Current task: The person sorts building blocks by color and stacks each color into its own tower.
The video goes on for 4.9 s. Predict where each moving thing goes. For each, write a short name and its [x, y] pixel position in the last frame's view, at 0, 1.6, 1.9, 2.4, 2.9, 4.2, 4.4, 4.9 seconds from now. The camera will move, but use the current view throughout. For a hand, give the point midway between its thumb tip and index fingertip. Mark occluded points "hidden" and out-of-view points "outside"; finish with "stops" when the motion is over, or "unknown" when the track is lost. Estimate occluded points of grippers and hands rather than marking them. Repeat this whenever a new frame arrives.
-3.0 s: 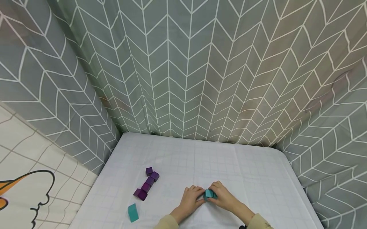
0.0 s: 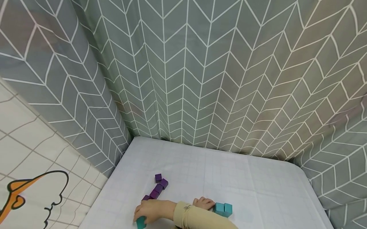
teal roof-shaped block: [141, 221] [152, 180] [166, 168] [196, 163] [217, 181] [225, 203] stops
right hand: [137, 227] [151, 182] [165, 171] [196, 166] [217, 185] [226, 208] stops

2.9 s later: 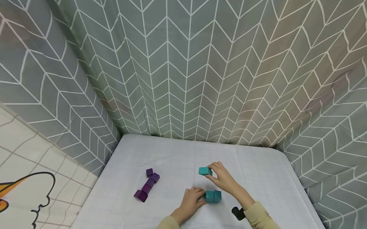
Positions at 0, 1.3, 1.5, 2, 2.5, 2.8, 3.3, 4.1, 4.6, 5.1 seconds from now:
teal roof-shaped block: [205, 171] [214, 192] stops
left hand: [206, 200] [207, 199] [207, 199] [206, 200] [206, 200] [207, 200] [199, 190] [164, 142] [147, 157] [152, 174]
right hand: [205, 174] [214, 196] [214, 196] [214, 197] [214, 197] [215, 197] [222, 190] [195, 154] [163, 159] [157, 176]

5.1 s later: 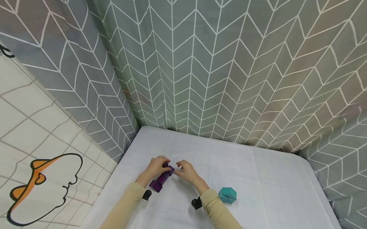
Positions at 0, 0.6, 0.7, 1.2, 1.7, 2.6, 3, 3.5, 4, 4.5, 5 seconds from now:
purple cube block: [171, 170] [170, 170] [170, 170] [170, 169] [174, 161] [180, 149] [180, 164] [179, 182] [177, 193] [178, 194] [177, 196]
left hand: [168, 167] [170, 172] [170, 172] [169, 172] [172, 163] [178, 151] [177, 166] [176, 185] [175, 195] [175, 196] [175, 198]
right hand: [174, 170] [169, 174] [169, 174] [169, 173] [172, 163] [179, 152] [178, 168] [176, 186] [175, 196] [176, 198] [176, 200]

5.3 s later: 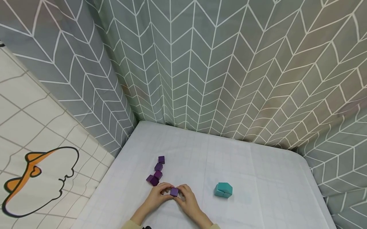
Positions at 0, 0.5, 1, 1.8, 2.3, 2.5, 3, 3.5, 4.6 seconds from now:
purple cube block: [162, 160] [162, 160] [162, 160] [162, 160] [162, 160] [162, 160] [162, 162] [161, 161] [174, 151]
right hand: [172, 196] [172, 196] [176, 176] [181, 141] [164, 144] [161, 153] [158, 162] [158, 164] [171, 153]

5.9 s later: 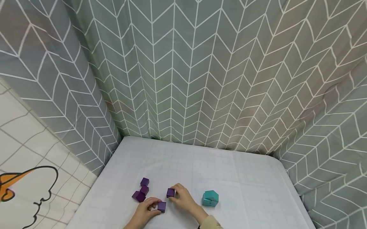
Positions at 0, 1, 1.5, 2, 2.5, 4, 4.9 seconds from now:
purple cube block: [171, 193] [170, 207] stops
right hand: [167, 197] [167, 212] [164, 212] [163, 211] [163, 211] [147, 174] [139, 188]

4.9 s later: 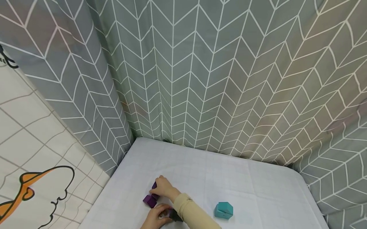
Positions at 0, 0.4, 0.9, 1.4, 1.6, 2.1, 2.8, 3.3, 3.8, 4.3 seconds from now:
purple cube block: [155, 186] [155, 186] [157, 181] [161, 170] [163, 170] [174, 174] [177, 191] [175, 205] [175, 211] [175, 211]
right hand: [151, 192] [152, 190] [154, 184] [157, 173] [160, 174] [170, 178] [172, 194] [170, 208] [171, 215] [172, 217]

